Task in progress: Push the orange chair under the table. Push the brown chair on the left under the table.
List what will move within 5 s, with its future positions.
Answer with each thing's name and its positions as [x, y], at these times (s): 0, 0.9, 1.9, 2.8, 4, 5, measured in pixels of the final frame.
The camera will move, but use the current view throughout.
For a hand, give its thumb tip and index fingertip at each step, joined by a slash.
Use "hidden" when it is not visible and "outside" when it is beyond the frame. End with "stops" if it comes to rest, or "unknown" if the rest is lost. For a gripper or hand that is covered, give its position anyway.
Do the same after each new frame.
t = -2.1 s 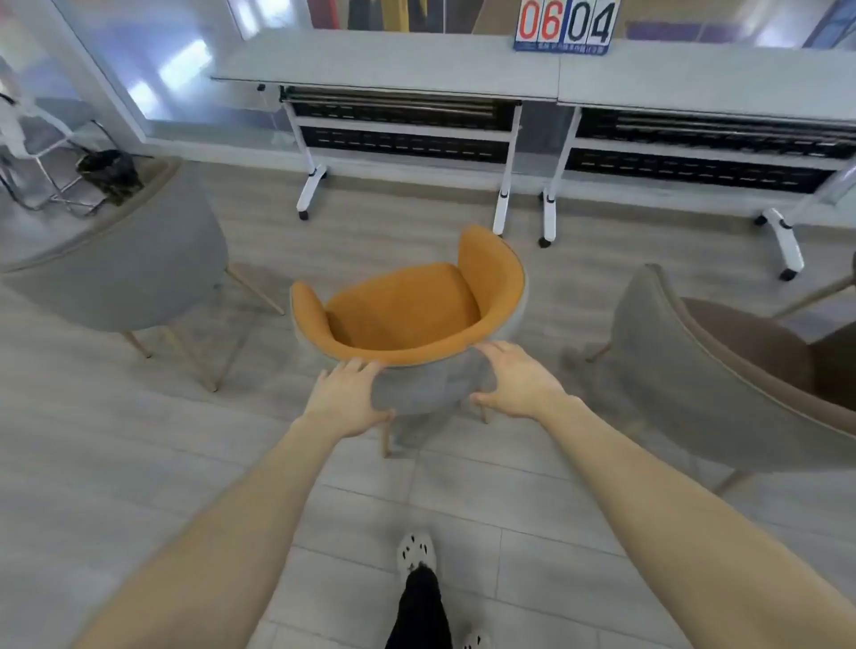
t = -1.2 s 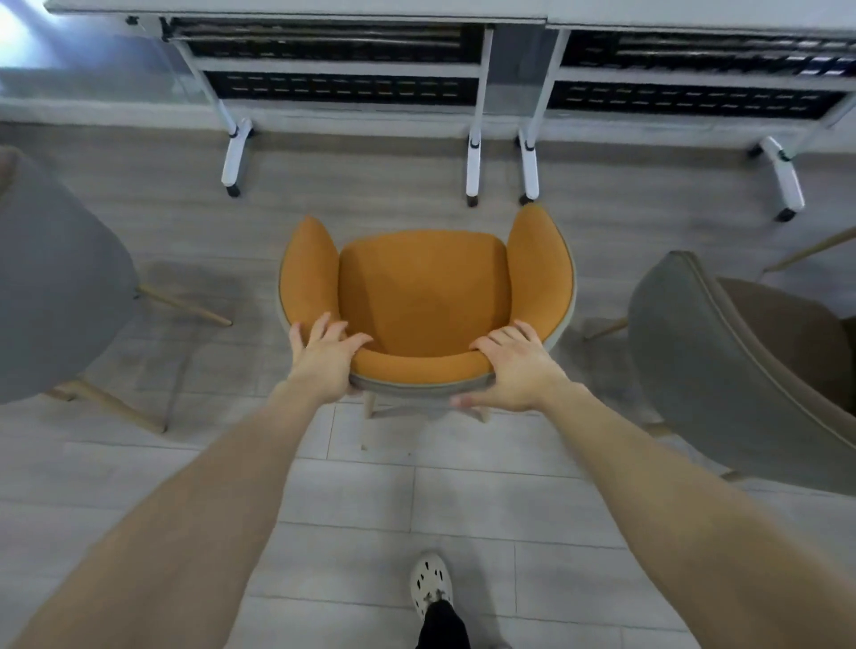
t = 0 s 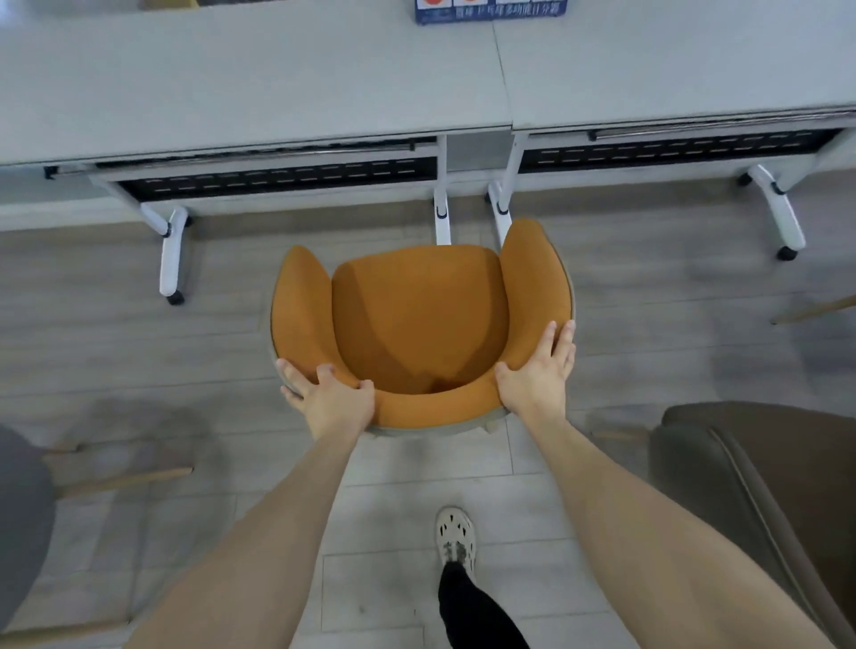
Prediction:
orange chair with grey back: [421, 328] [422, 237] [442, 235] stops
brown chair with grey back: [21, 515] [21, 515] [21, 515] outside outside outside
left hand: [366, 382]/[336, 371] [369, 248]/[350, 246] [49, 569]/[59, 561] outside outside outside
right hand: [503, 364]/[557, 325] [484, 236]/[527, 206] [211, 463]/[234, 435] outside outside outside

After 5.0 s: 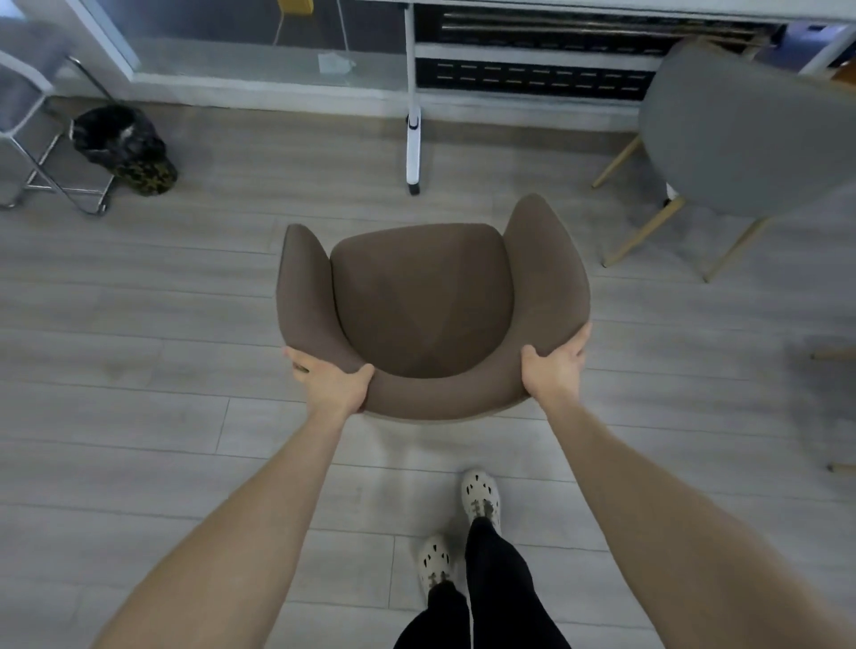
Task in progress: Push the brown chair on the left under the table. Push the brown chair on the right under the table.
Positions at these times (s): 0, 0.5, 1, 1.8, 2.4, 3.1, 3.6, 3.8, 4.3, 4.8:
brown chair with grey back: [431, 310] [449, 238] [463, 176] [451, 149] [412, 123] stops
left hand: [369, 364]/[284, 355] [389, 235]/[312, 213] [404, 146]/[345, 125] [402, 92]/[348, 68] [642, 104]/[628, 102] outside outside outside outside outside
right hand: [531, 348]/[591, 330] [529, 231]/[587, 223] [540, 141]/[592, 127] [526, 77]/[574, 73] [711, 213]/[713, 226] outside outside outside outside outside

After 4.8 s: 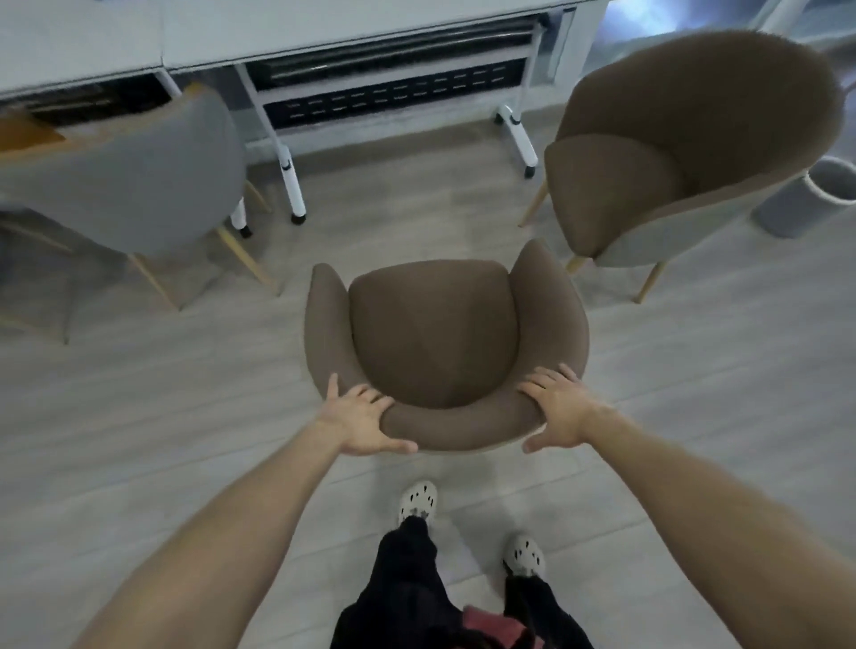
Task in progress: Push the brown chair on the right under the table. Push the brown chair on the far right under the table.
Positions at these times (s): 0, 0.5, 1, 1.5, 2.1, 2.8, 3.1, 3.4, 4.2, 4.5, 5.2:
brown chair with grey back: [444, 341] [435, 341] [412, 286] [384, 212] [358, 150] [352, 142] [345, 130] [349, 140] stops
left hand: [416, 447]/[392, 399] [436, 461]/[421, 417] [411, 365]/[399, 337] [373, 247]/[364, 227] [344, 157]/[336, 140] [325, 153]/[325, 136] [342, 142]/[334, 124] [439, 119]/[438, 112] [676, 130]/[664, 124] [725, 108]/[712, 103] [738, 139]/[709, 149]
right hand: [522, 450]/[522, 387] [538, 415]/[513, 388] [510, 323]/[484, 310] [462, 236]/[441, 212] [422, 141]/[401, 129] [407, 129]/[388, 115] [423, 122]/[418, 108] [529, 155]/[532, 156] [804, 122]/[798, 117] [833, 88]/[823, 85] [782, 72]/[764, 76]

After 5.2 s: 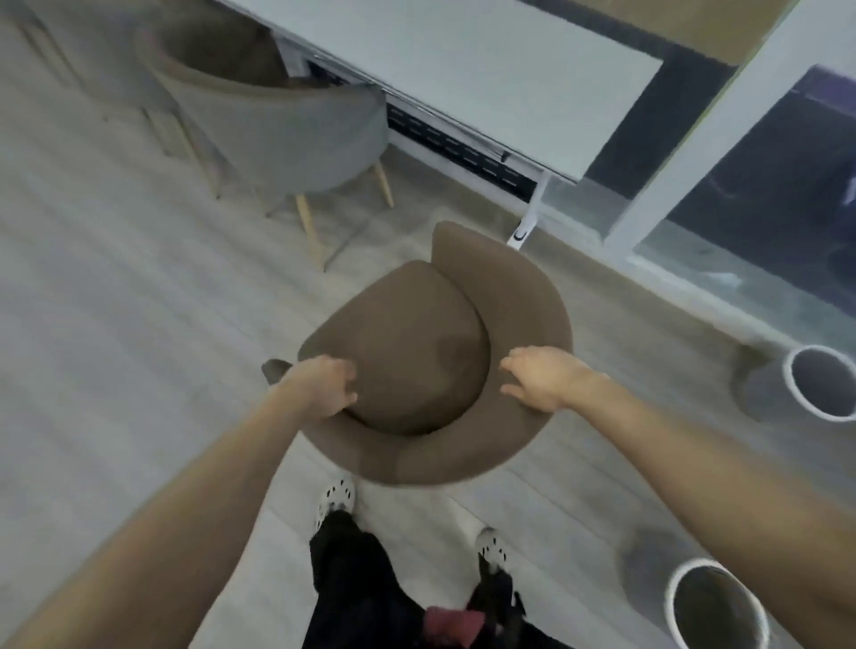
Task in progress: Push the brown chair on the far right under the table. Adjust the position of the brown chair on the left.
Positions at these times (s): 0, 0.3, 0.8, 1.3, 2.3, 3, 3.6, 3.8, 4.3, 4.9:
brown chair with grey back: [428, 355] [422, 354] [415, 351] [428, 359] [455, 299] [470, 248] [519, 257] [519, 257] [519, 257] hidden
left hand: [357, 393]/[349, 375] [455, 502]/[418, 459] [431, 491]/[441, 448] [288, 416]/[308, 381] [369, 292]/[324, 248] [398, 204]/[360, 164] [302, 180]/[309, 177] [194, 147]/[202, 143] [30, 49]/[40, 49] outside
right hand: [503, 387]/[513, 376] [532, 456]/[515, 400] [536, 442]/[529, 398] [391, 466]/[427, 447] [477, 335]/[548, 345] [492, 238]/[557, 245] [348, 196]/[371, 202] [244, 146]/[270, 147] [105, 51]/[129, 51] outside

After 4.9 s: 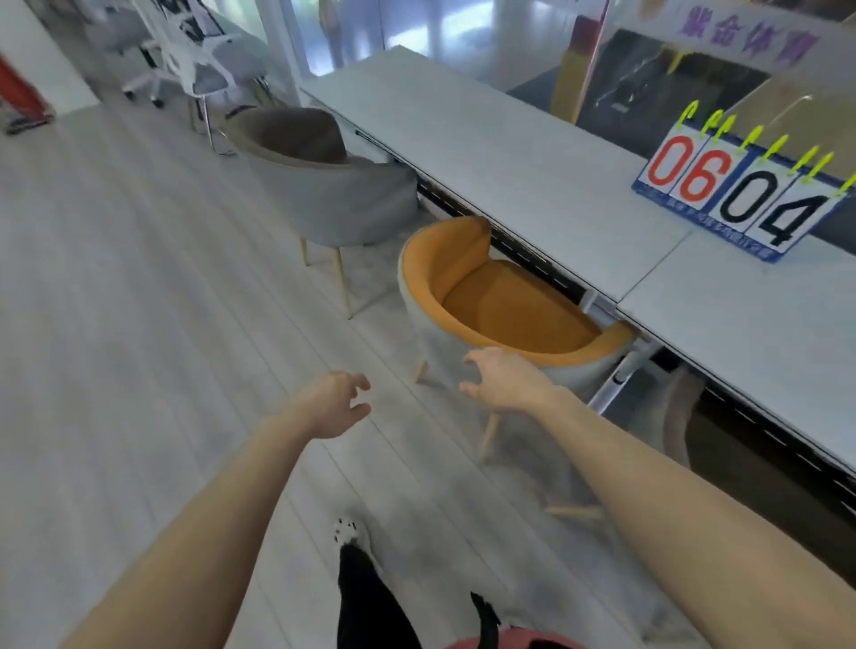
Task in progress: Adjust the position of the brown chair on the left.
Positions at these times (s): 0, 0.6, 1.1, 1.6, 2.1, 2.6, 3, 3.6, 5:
brown chair with grey back: [321, 174] [321, 174] [321, 174] [320, 173] [331, 185] [315, 206] [314, 211] [319, 215] [322, 214]
left hand: [369, 405]/[364, 389] [264, 241]/[272, 234] [248, 157]/[253, 157] [229, 144]/[253, 148] [238, 161]/[259, 161] [213, 180]/[235, 179] [209, 186]/[233, 183] [210, 186]/[233, 184] [202, 178]/[233, 177]
right hand: [462, 382]/[469, 359] [340, 249]/[358, 242] [306, 172]/[322, 176] [264, 159]/[291, 173] [248, 172]/[284, 178] [219, 193]/[257, 198] [209, 194]/[252, 199] [213, 198]/[253, 201] [222, 199]/[253, 194]

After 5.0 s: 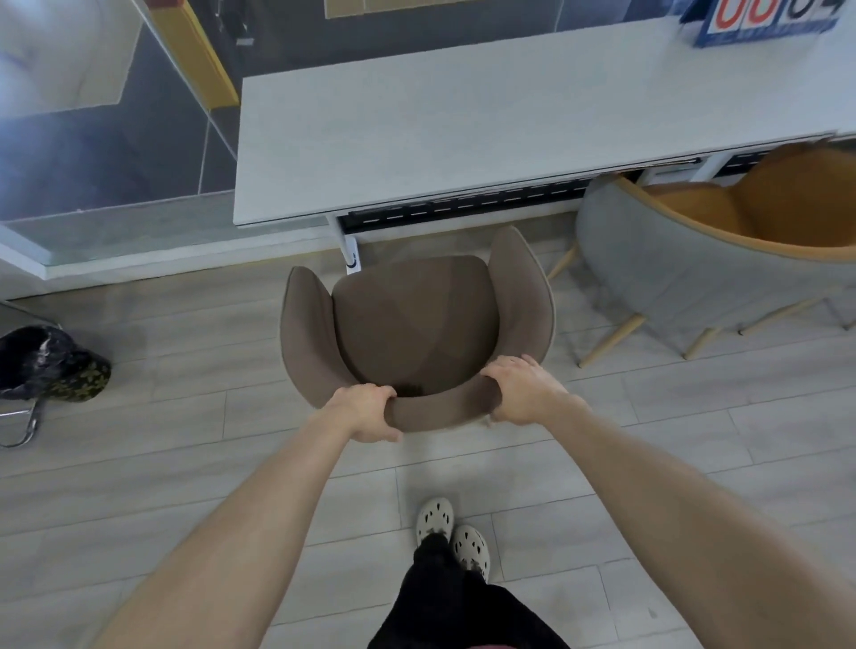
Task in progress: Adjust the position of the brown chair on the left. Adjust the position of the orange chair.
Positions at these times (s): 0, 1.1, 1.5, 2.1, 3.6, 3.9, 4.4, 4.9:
orange chair with grey back: [716, 241] [716, 241] [695, 240] [683, 259] [653, 312] [651, 293] [658, 289] [663, 286]
brown chair with grey back: [417, 329] [390, 336] stops
left hand: [403, 434]/[392, 392] [746, 301]/[724, 280] [776, 289]/[763, 247] [764, 316]/[749, 288] [731, 398]/[728, 366] [719, 367]/[719, 336] [734, 363]/[732, 333] [739, 358]/[738, 327]
right hand: [490, 416]/[485, 372] outside outside outside/[843, 277] [846, 390]/[820, 351] [834, 358]/[812, 322] [844, 355]/[823, 317] [850, 350]/[827, 314]

